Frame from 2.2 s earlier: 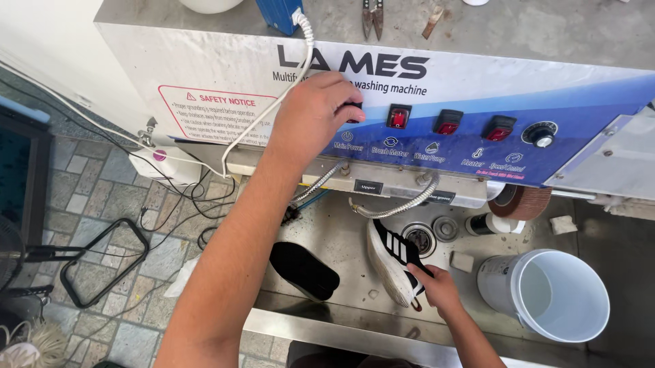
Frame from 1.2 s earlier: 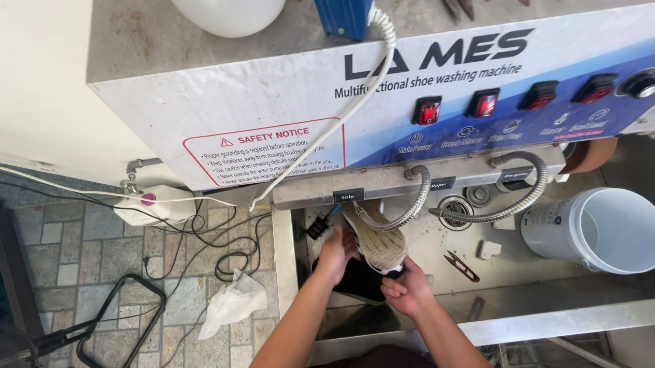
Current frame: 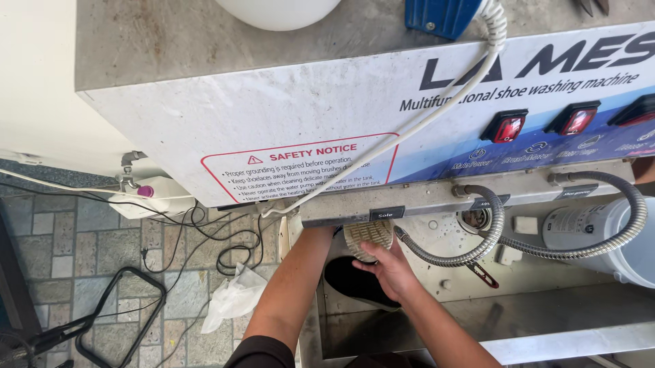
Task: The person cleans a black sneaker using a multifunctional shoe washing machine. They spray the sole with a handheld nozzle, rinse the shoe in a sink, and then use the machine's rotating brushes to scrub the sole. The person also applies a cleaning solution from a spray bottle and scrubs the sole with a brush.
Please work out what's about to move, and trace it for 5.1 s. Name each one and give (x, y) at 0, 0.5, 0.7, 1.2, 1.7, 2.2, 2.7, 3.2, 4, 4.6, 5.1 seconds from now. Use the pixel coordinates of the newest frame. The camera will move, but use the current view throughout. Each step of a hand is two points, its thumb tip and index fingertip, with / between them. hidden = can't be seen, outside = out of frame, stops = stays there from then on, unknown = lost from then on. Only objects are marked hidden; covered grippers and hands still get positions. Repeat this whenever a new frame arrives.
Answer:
black sneaker with white stripes and beige sole: (368, 235) (366, 239) (368, 239) (369, 257) (389, 273) (361, 247) (356, 229) (358, 230) (358, 232) (373, 239) (382, 241)
left hand: (323, 174)/(338, 167) (326, 178)/(340, 172) (328, 179)/(342, 174) (328, 197)/(359, 197) (340, 221)/(371, 216) (323, 202)/(352, 194) (333, 193)/(349, 198) (328, 192)/(343, 202) (326, 194)/(344, 194) (325, 198)/(349, 187) (340, 201)/(359, 190)
right hand: (365, 246)/(374, 220) (366, 256)/(376, 221) (369, 259)/(378, 222) (375, 300)/(385, 246) (413, 335)/(408, 270) (384, 283)/(382, 243) (374, 224)/(378, 214) (378, 215)/(377, 206) (376, 224)/(374, 211) (407, 252)/(389, 232) (400, 269)/(393, 243)

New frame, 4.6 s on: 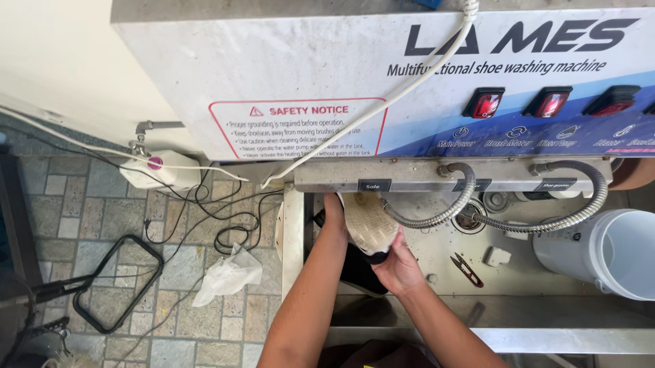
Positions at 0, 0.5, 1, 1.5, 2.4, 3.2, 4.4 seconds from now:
black sneaker with white stripes and beige sole: (368, 222) (377, 224) (377, 238) (395, 264) (386, 200) (388, 212) (399, 267)
left hand: (327, 179)/(350, 172) (341, 183)/(360, 175) (338, 195)/(360, 188) (344, 240)/(345, 209) (323, 179)/(338, 172) (328, 197)/(341, 187) (349, 242)/(356, 222)
right hand: (400, 233)/(384, 215) (390, 247)/(388, 226) (391, 289)/(391, 230) (455, 303)/(426, 252) (407, 192)/(404, 185) (413, 212)/(410, 201) (461, 289)/(440, 248)

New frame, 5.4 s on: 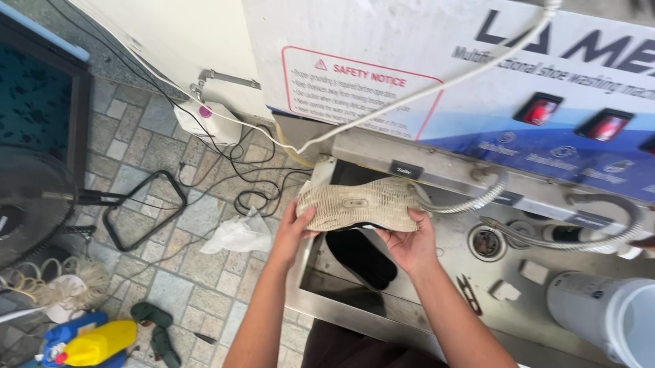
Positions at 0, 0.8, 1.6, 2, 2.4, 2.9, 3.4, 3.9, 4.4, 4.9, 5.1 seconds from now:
black sneaker with white stripes and beige sole: (360, 206) (359, 191) (380, 228) (401, 246) (329, 280) (311, 290) (306, 284) (304, 282) stops
black spray bottle with white trigger head: (566, 236) (566, 236) (566, 236) (566, 236) (601, 240) (550, 258) (397, 331) (383, 326) (356, 331) (362, 324) (360, 327)
left hand: (312, 209)/(309, 197) (331, 166)/(325, 167) (344, 263)/(333, 208) (366, 285)/(350, 235) (318, 324)/(285, 297) (302, 332)/(266, 309) (294, 325)/(259, 295) stops
right hand: (412, 210)/(392, 205) (413, 190)/(399, 184) (425, 242)/(417, 218) (490, 248)/(495, 231) (616, 226)/(644, 228) (544, 245)/(553, 232) (370, 303)/(370, 294) (355, 296)/(360, 289) (332, 307)/(336, 300) (339, 300)/(339, 292) (336, 302)/(338, 295)

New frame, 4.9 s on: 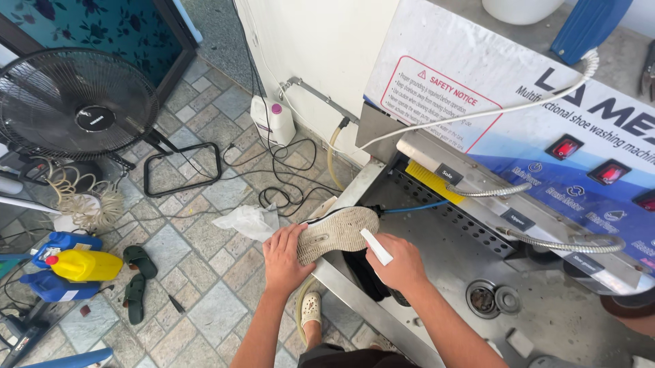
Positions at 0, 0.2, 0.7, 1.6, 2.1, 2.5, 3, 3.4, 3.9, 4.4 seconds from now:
black spray bottle with white trigger head: (389, 265) (387, 266) (387, 280) (381, 283) (405, 286) (406, 282) (404, 278) (411, 278) (407, 269) (384, 269)
right hand: (369, 250)/(370, 246) (366, 251)/(369, 248) (367, 268)/(370, 265) (351, 272)/(359, 268) (376, 270)/(382, 265) (381, 267)/(386, 264) (380, 258)/(387, 256) (386, 252)/(391, 253) (386, 241)/(390, 245) (355, 255)/(362, 253)

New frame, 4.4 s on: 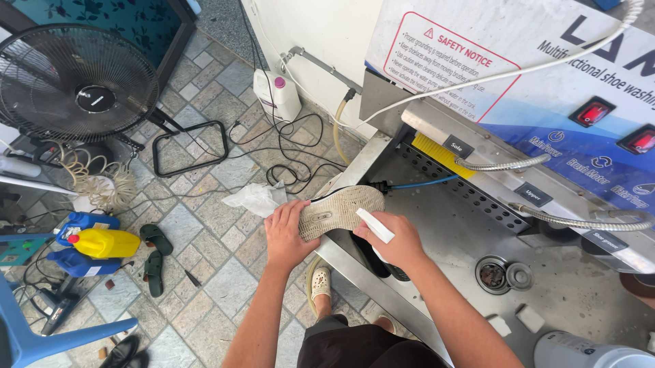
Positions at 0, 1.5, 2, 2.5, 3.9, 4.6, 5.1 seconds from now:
black sneaker with white stripes and beige sole: (339, 211) (350, 195) (349, 195) (349, 195) (354, 191) stops
black spray bottle with white trigger head: (387, 243) (387, 250) (397, 250) (401, 246) (370, 248) (368, 240) (366, 237)
left hand: (317, 239)/(306, 203) (327, 225)/(317, 187) (327, 224)/(317, 187) (327, 226)/(317, 188) (327, 224)/(322, 180) (329, 225)/(320, 180) (331, 226)/(316, 175)
right hand: (357, 231)/(364, 228) (357, 237)/(368, 237) (372, 231)/(380, 232) (374, 226)/(383, 228) (343, 235)/(357, 237) (338, 225)/(350, 225) (336, 222)/(345, 220)

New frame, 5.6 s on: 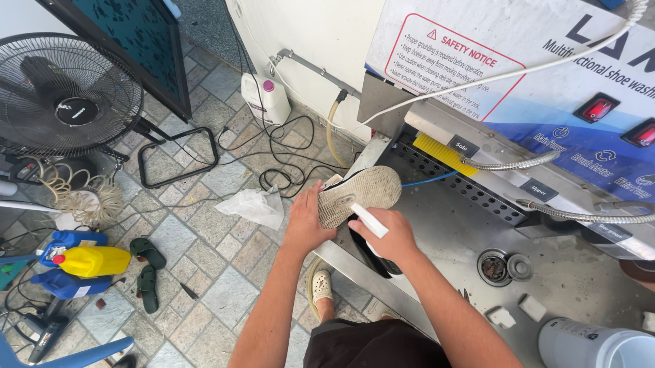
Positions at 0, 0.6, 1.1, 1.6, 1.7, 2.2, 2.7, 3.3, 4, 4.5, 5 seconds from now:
black sneaker with white stripes and beige sole: (357, 194) (355, 173) (345, 198) (344, 205) (348, 201) stops
black spray bottle with white trigger head: (380, 237) (402, 234) (398, 249) (402, 237) (404, 234) (407, 230) (421, 249) (393, 246) (391, 239) (406, 241) (402, 247)
left hand: (333, 230)/(318, 181) (348, 214)/(317, 184) (361, 210)/(360, 208) (356, 220)/(348, 224) (354, 228)/(326, 213) (336, 228)/(349, 192) (355, 225)/(348, 191) (359, 223)/(348, 189) (364, 227)/(346, 189) (360, 227)/(346, 191) (357, 225)/(345, 191)
right hand: (352, 223)/(360, 223) (384, 216)/(388, 207) (376, 248)/(390, 229) (378, 235)/(390, 211) (380, 231)/(393, 211) (389, 218)/(400, 198) (400, 228)/(405, 226) (370, 226)/(376, 225) (368, 221)/(375, 218) (383, 221)/(389, 222) (376, 233)/(385, 231)

